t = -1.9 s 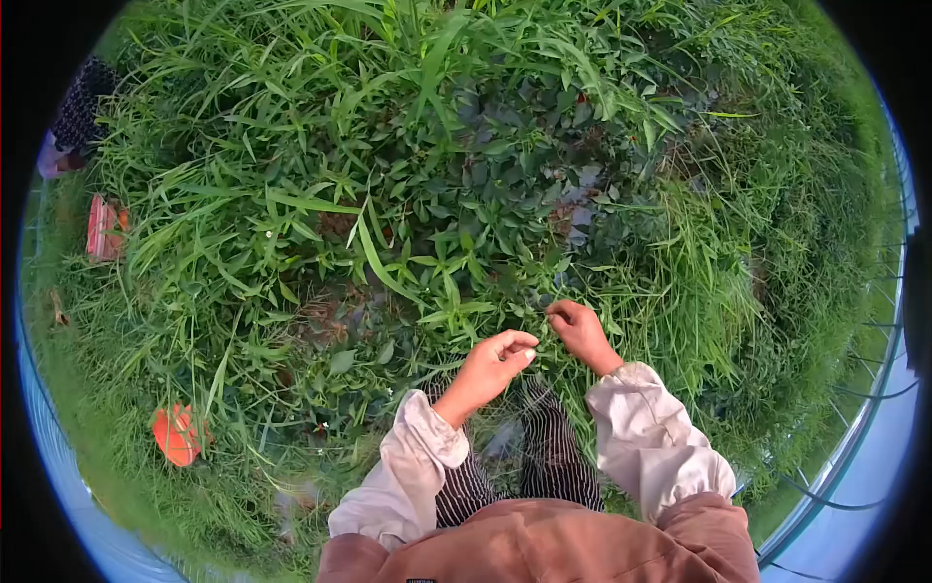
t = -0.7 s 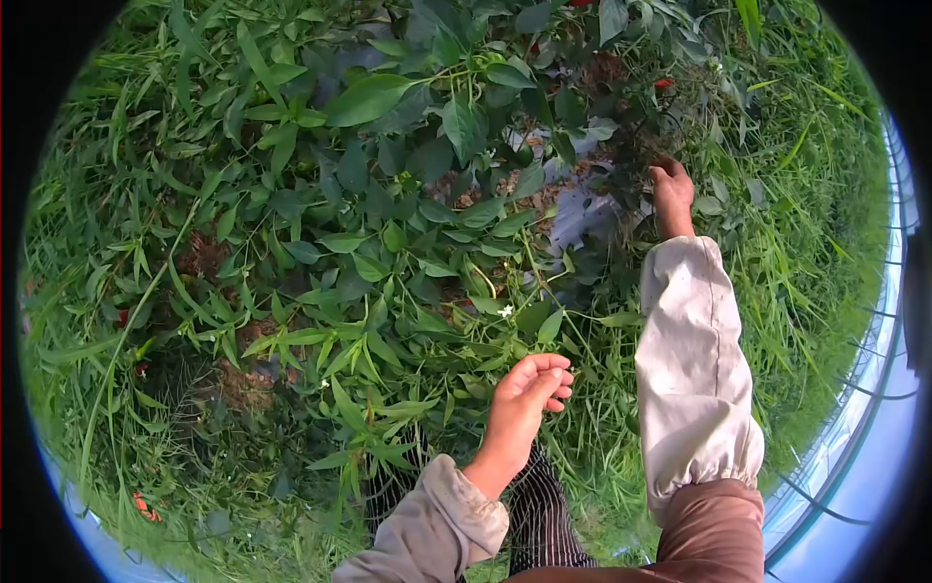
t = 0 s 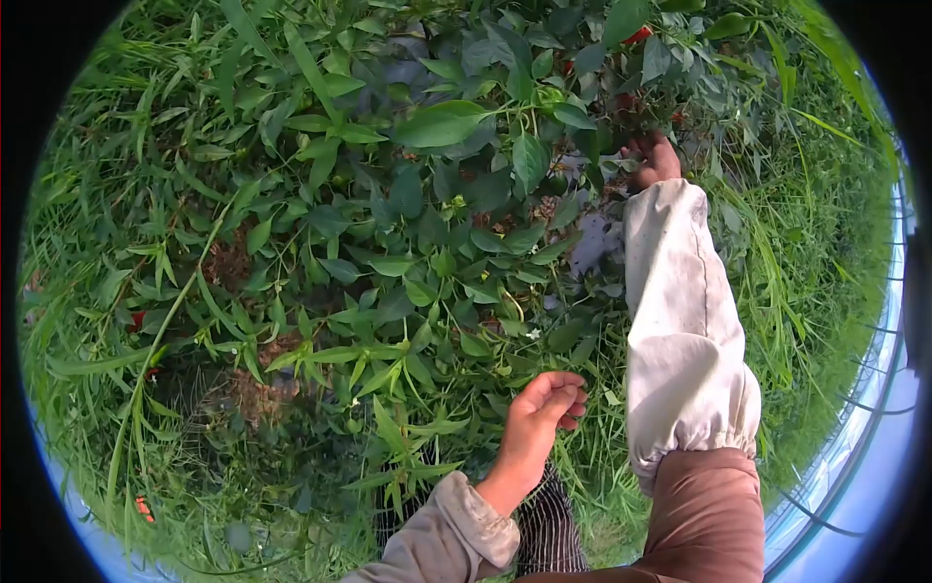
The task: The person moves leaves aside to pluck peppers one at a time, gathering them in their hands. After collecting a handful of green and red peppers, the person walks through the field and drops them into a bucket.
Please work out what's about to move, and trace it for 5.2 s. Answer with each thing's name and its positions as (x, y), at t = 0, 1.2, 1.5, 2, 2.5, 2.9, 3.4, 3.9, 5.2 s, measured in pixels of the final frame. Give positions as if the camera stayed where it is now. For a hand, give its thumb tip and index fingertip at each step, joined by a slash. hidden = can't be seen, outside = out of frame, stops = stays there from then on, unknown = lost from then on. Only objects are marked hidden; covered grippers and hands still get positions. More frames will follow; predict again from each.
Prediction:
orange-brown pepper: hidden (733, 222) (735, 226) (724, 244) (697, 249) (676, 260) (683, 228) hidden (578, 346)
left hand: (572, 390)/(580, 382) (589, 401)/(597, 394) (600, 403)/(607, 396) (604, 399)/(611, 392) (602, 387)/(609, 380) (619, 387)/(625, 376) (613, 389)/(620, 380) (589, 378)/(597, 368) (590, 373)/(590, 360)
right hand: (656, 123)/(646, 119) (730, 216)/(719, 218) (721, 211)/(716, 212) (715, 220)/(712, 221) (693, 232)/(685, 229) (672, 238)/(669, 242) (690, 213)/(685, 219) (585, 137)/(581, 135) (572, 355)/(579, 326)

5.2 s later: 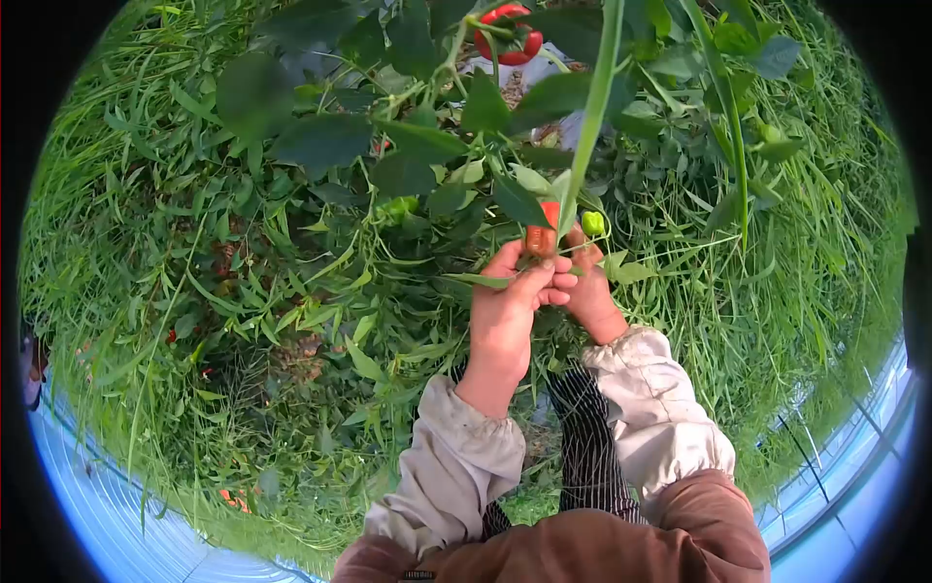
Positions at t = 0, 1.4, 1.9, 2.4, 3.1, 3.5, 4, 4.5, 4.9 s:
orange-brown pepper: (542, 233) (573, 324) (586, 329) (598, 334) (503, 333) (435, 274) (454, 250) (566, 354) (608, 369)
green pepper: (593, 223) (593, 223) (593, 223) (593, 223) (593, 223) hidden hidden hidden (598, 342)
left hand: (548, 261)/(552, 247) (551, 306)/(555, 267) (541, 288)/(556, 262) (551, 288)/(558, 274) (521, 281)/(540, 257) (521, 272)/(540, 256) (502, 281)/(520, 257) (553, 283)/(561, 276) (577, 303)/(585, 305)
right hand: (547, 247)/(550, 212) (548, 311)/(564, 302) (569, 307)/(584, 281) (558, 329)/(573, 310) (463, 348)/(474, 326) (408, 247)/(414, 180) (418, 209)/(417, 203) (551, 307)/(561, 314) (591, 319)/(583, 350)

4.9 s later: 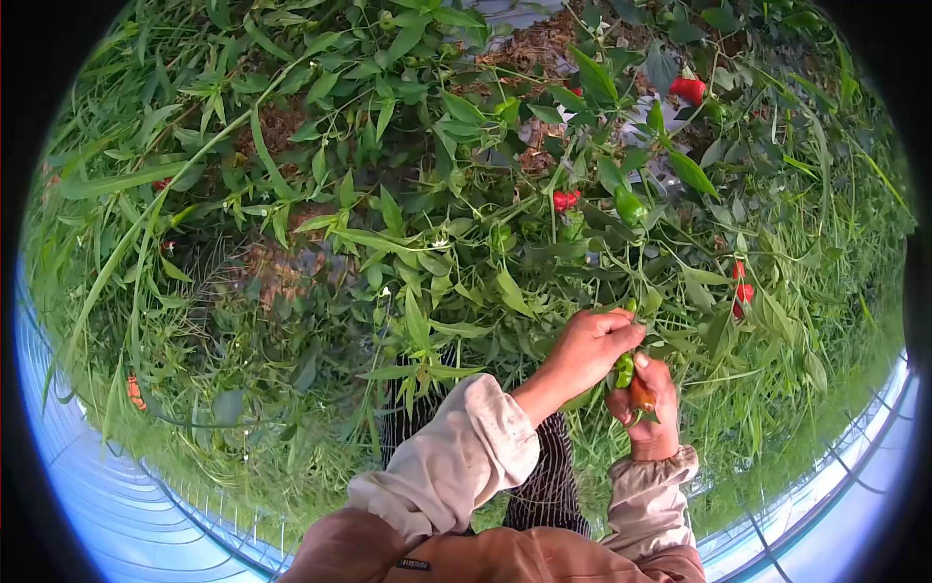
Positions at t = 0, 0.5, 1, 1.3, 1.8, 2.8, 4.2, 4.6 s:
orange-brown pepper: (642, 395) (618, 445) hidden hidden hidden hidden hidden hidden
curved red pepper: (741, 289) (741, 289) (741, 289) (741, 289) (741, 289) (741, 289) (689, 496) (706, 483)
green pepper: (625, 372) (589, 425) hidden hidden hidden (633, 506) hidden (689, 491)
left hand: (636, 335)/(635, 339) (616, 318)/(608, 330) (606, 310)/(607, 314) (594, 303)/(596, 310) (583, 301)/(582, 297) (562, 422)/(571, 420) (650, 448)/(634, 453) (614, 432)/(602, 423)
right hand: (644, 352)/(625, 374) (622, 416)/(572, 420) (707, 354)/(699, 344) (711, 338)/(710, 320) (747, 329)/(740, 301) (633, 510)/(632, 502) (667, 472)/(691, 468) (701, 483)/(692, 459)

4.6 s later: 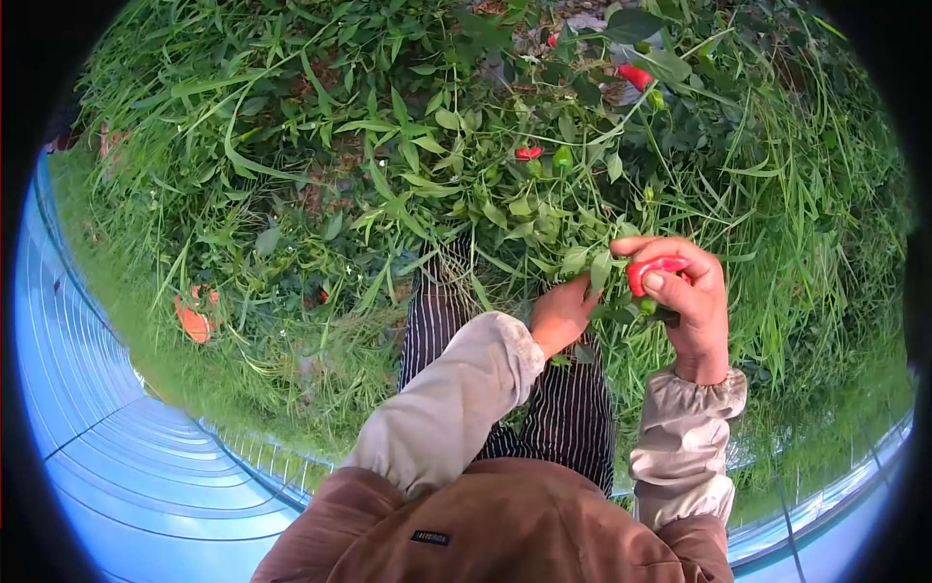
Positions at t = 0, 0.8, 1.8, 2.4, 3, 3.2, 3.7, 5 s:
curved red pepper: (648, 271) (588, 244) hidden hidden hidden hidden hidden hidden
stubby red pepper: (635, 76) (635, 76) (635, 76) (635, 76) (635, 76) (674, 183) hidden (585, 204)
handful of small green peppers: hidden hidden (561, 284) (589, 231) (612, 183) hidden hidden (566, 224)
left hand: (598, 288)/(589, 283) (573, 172)/(540, 164) (556, 265)/(560, 263) (677, 154)/(672, 130) (647, 156)/(634, 155) (668, 161)/(641, 133) (621, 234)/(631, 234) (567, 172)/(564, 166)
right hand: (648, 279)/(635, 254) (577, 251)/(588, 237) (584, 258)/(591, 247) (580, 265)/(584, 251) (582, 264)/(584, 252) (581, 264)/(583, 251) (587, 258)/(591, 250) (575, 265)/(587, 247)

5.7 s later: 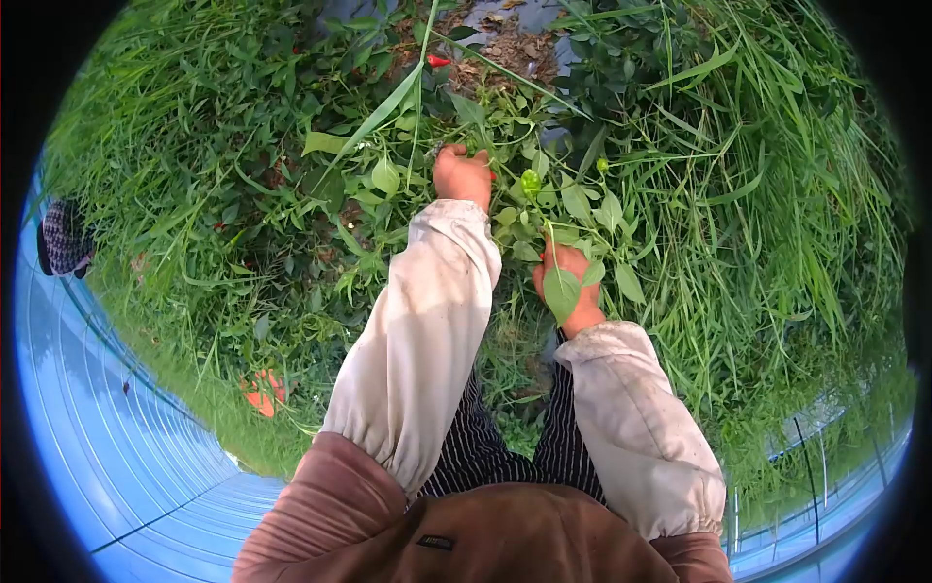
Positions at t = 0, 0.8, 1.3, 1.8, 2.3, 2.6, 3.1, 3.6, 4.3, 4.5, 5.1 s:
curved red pepper: hidden (567, 245) (577, 246) (595, 232) (588, 233) (592, 238) hidden hidden hidden hidden (541, 205)
stubby red pepper: (473, 252) (446, 310) (448, 299) (450, 289) (463, 293) (471, 296) (487, 292) (449, 327) (470, 268) (489, 269) (456, 273)
handful of small green peppers: (470, 254) (425, 282) (447, 375) (446, 275) (465, 275) (477, 275) (463, 278) (449, 281) (472, 253) (489, 237) (460, 247)
left hand: (480, 155)/(465, 154) (440, 272)/(431, 272) (468, 362)/(450, 355) (439, 249)/(449, 242) (486, 260)/(485, 250) (474, 258)/(487, 267) (489, 257)/(499, 261) (441, 284)/(453, 275) (472, 234)/(474, 231) (498, 237)/(504, 224) (452, 241)/(460, 233)
right hand: (545, 265)/(553, 244) (555, 250)/(567, 219) (562, 251)/(577, 223) (583, 239)/(596, 210) (575, 240)/(585, 216) (577, 244)/(591, 208) (486, 225)/(448, 200) (504, 214)/(489, 200) (536, 205)/(523, 191) (529, 207)/(517, 192) (550, 211)/(523, 195)

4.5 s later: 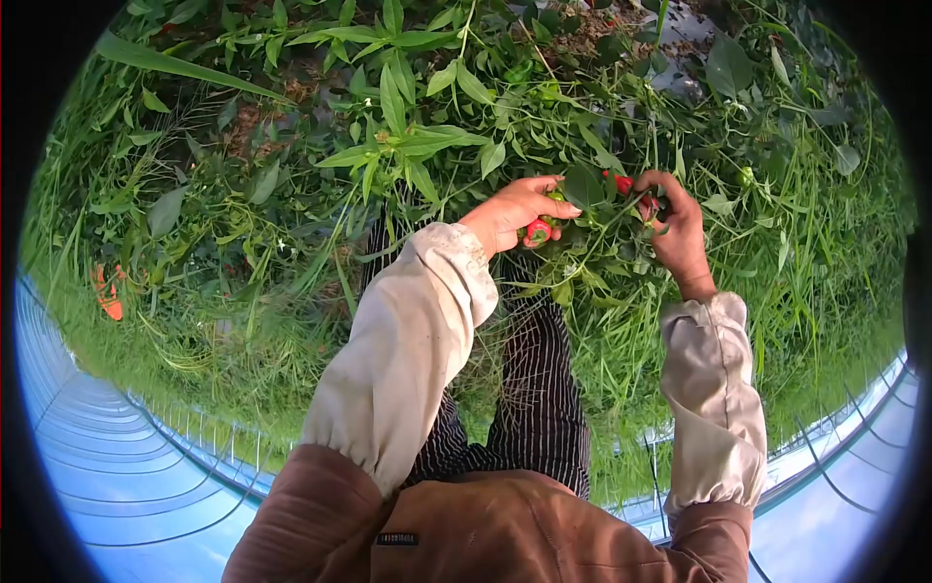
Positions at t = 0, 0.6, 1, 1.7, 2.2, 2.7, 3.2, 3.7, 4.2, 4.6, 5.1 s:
curved red pepper: hidden (647, 210) (650, 225) (656, 253) (489, 458) outside outside (175, 571) hidden hidden hidden
stubby red pepper: (539, 233) (522, 227) (516, 230) (502, 239) (455, 428) outside outside outside hidden hidden hidden
handful of small green peppers: (555, 200) (541, 199) (538, 258) (518, 205) (461, 396) outside outside (198, 582) hidden hidden hidden
left hand: (575, 208)/(576, 195) (540, 190)/(544, 183) (555, 272)/(556, 247) (515, 188)/(539, 187) (452, 360)/(536, 346) outside unknown
right hand: (639, 205)/(641, 188) (648, 219)/(639, 191) (637, 215)/(634, 193) (651, 253)/(663, 213) (477, 448)/(486, 425) outside unknown

